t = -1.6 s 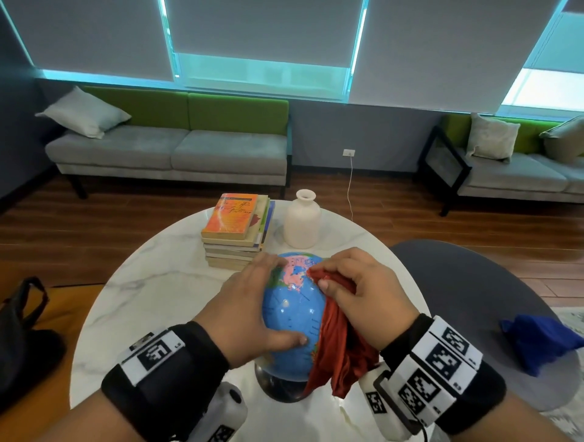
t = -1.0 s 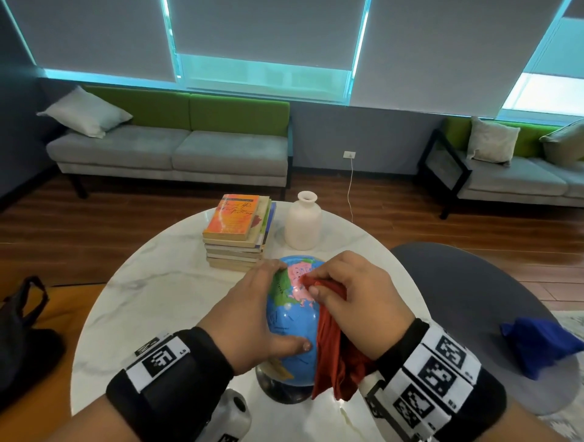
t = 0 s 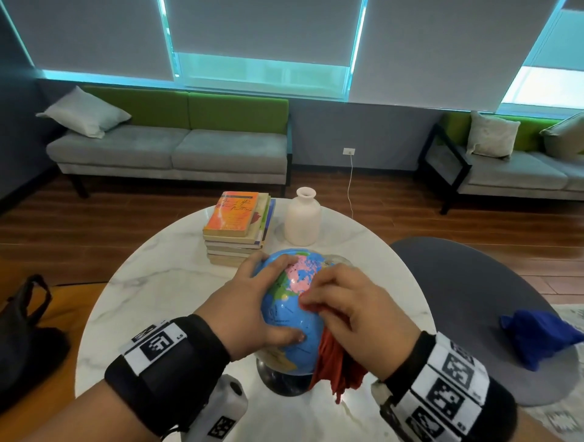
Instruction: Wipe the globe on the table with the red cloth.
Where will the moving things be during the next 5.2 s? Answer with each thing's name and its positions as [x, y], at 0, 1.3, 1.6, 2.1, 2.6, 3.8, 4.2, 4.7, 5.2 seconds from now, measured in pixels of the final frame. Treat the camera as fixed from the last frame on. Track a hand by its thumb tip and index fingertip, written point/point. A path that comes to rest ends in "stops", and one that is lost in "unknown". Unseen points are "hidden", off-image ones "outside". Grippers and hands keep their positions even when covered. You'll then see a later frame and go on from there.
blue globe on black stand: [294, 312] [305, 313] [280, 311] [303, 305] [309, 306] [303, 310] [299, 308] [294, 312] [290, 307]
red cloth: [335, 362] [332, 249] [309, 292] [358, 345] [340, 376] [329, 303] [327, 291] [316, 295] [308, 302]
left hand: [302, 343]/[296, 254] [301, 338]/[286, 247] [293, 348]/[283, 246] [295, 331]/[276, 251] [309, 321]/[299, 247] [303, 346]/[297, 255] [307, 329]/[290, 247] [313, 344]/[298, 255] [311, 336]/[298, 251]
right hand: [322, 310]/[301, 305] [345, 211]/[334, 191] [304, 328]/[286, 290] [358, 350]/[348, 328] [337, 375]/[334, 360] [328, 309]/[326, 294] [321, 296]/[325, 283] [311, 300]/[312, 289] [308, 308]/[307, 294]

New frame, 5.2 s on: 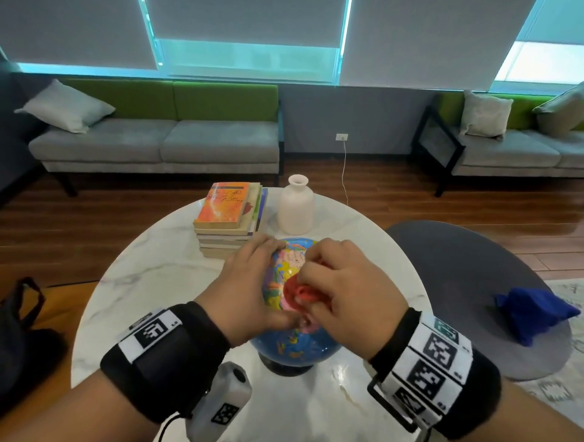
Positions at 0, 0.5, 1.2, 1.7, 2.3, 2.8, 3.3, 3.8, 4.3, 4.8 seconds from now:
blue globe on black stand: [283, 299] [279, 295] [297, 295] [293, 296] [305, 294] [302, 284] [281, 272] [286, 277] [289, 277] [279, 271]
red cloth: [301, 293] [298, 300] [347, 302] [370, 363] [362, 387] [362, 390] [306, 351] [310, 358] [299, 358] [302, 359]
left hand: [306, 327]/[290, 241] [302, 336]/[298, 241] [296, 320]/[286, 236] [237, 281]/[240, 281] [282, 341]/[274, 325] [274, 331]/[276, 337] [260, 327]/[268, 342] [265, 331]/[275, 351] [267, 329]/[274, 351] [263, 323]/[272, 342]
right hand: [302, 299]/[300, 284] [297, 310]/[292, 293] [343, 298]/[343, 286] [359, 335]/[364, 332] [343, 352]/[349, 350] [345, 358]/[349, 353] [305, 346]/[301, 336] [306, 357]/[300, 355] [298, 366]/[291, 362] [301, 386]/[291, 373]

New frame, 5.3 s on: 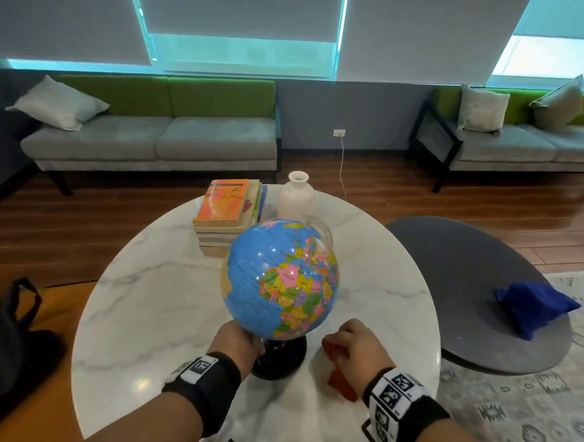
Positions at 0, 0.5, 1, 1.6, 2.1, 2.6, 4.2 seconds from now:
blue globe on black stand: [280, 280] [273, 296] [293, 313] [317, 320] [324, 327] [294, 304] [294, 294]
red cloth: [339, 374] [348, 379] [352, 377] [371, 398] [366, 405] [352, 383] [308, 381]
left hand: [254, 335]/[261, 350] [258, 351]/[253, 341] [267, 354]/[270, 335] [296, 345]/[307, 347] [285, 332]/[298, 336] [279, 308]/[273, 311] [281, 352]/[276, 333]
right hand: [331, 358]/[322, 347] [345, 352]/[333, 348] [350, 346]/[339, 342] [372, 365]/[359, 357] [368, 360]/[363, 358] [347, 354]/[340, 347] [308, 368]/[296, 361]

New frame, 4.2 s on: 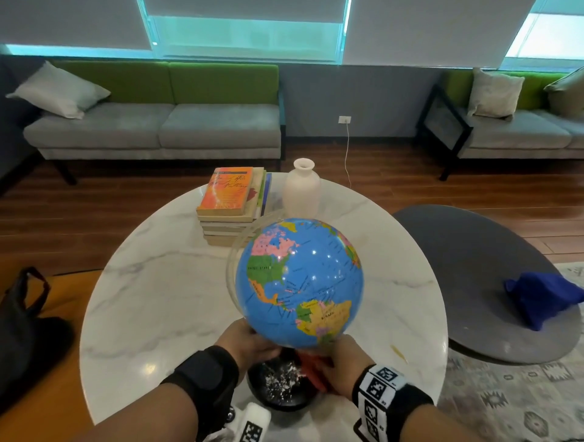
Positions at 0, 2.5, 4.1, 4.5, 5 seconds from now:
blue globe on black stand: [299, 283] [301, 280] [292, 269] [293, 273] [290, 262]
red cloth: [314, 370] [309, 369] [318, 376] [329, 377] [322, 366]
left hand: [286, 341]/[282, 323] [278, 334]/[277, 321] [278, 323]/[276, 316] [275, 327]/[276, 319] [282, 318]/[278, 314]
right hand: [313, 357]/[302, 351] [305, 356]/[296, 351] [321, 368]/[308, 365] [325, 363]/[317, 370] [324, 347]/[307, 338]

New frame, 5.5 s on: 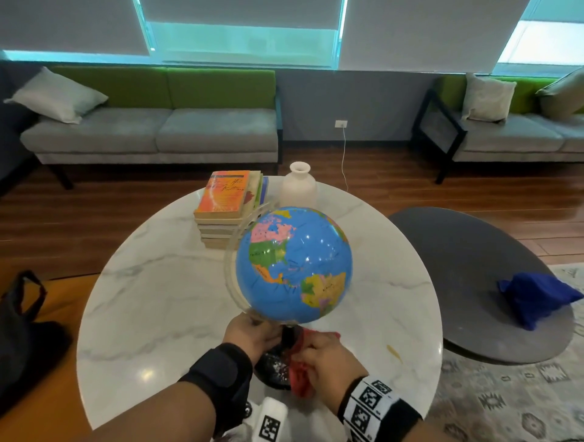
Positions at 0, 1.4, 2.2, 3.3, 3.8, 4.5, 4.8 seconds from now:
blue globe on black stand: [294, 265] [289, 264] [279, 265] [302, 254] stops
red cloth: [300, 365] [302, 361] [318, 368] [309, 349] [311, 339] [313, 358] [308, 334]
left hand: [280, 319]/[276, 316] [272, 317]/[271, 314] [276, 323]/[276, 321] [288, 308]/[290, 316] stops
right hand: [300, 373]/[288, 368] [303, 379]/[292, 379] [325, 350]/[307, 341] [304, 357]/[293, 350] [301, 366]/[294, 369] [308, 352]/[298, 347] [279, 369]/[272, 359]

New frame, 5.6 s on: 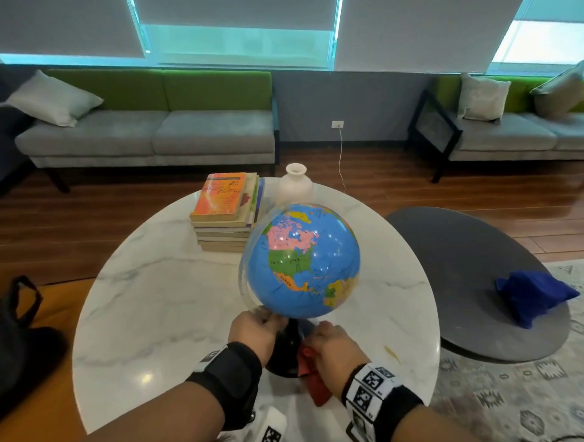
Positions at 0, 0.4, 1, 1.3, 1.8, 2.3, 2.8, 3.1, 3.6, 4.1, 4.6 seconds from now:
blue globe on black stand: [303, 262] [290, 256] [280, 257] [265, 259] [291, 271] [310, 273] [311, 267] [308, 257] [296, 266] [297, 270] [297, 280]
red cloth: [311, 372] [314, 373] [314, 377] [322, 369] [335, 352] [348, 379] [335, 378] [356, 354] [355, 349] [321, 382] [310, 383]
left hand: [287, 313]/[284, 324] [284, 310]/[281, 315] [269, 315]/[272, 314] [264, 309]/[263, 312] [298, 339]/[300, 325] [272, 303]/[267, 276] [278, 312]/[277, 293] [279, 317]/[276, 293] [275, 315]/[272, 310] [276, 322]/[278, 319] [274, 335]/[273, 326]
right hand: [304, 352]/[299, 351] [315, 365]/[302, 367] [317, 362]/[299, 357] [330, 346]/[306, 332] [344, 322]/[330, 308] [344, 352]/[331, 338] [324, 330]/[324, 337] [344, 303]/[343, 308] [344, 297]/[339, 304] [310, 366]/[292, 355] [313, 375]/[295, 394]

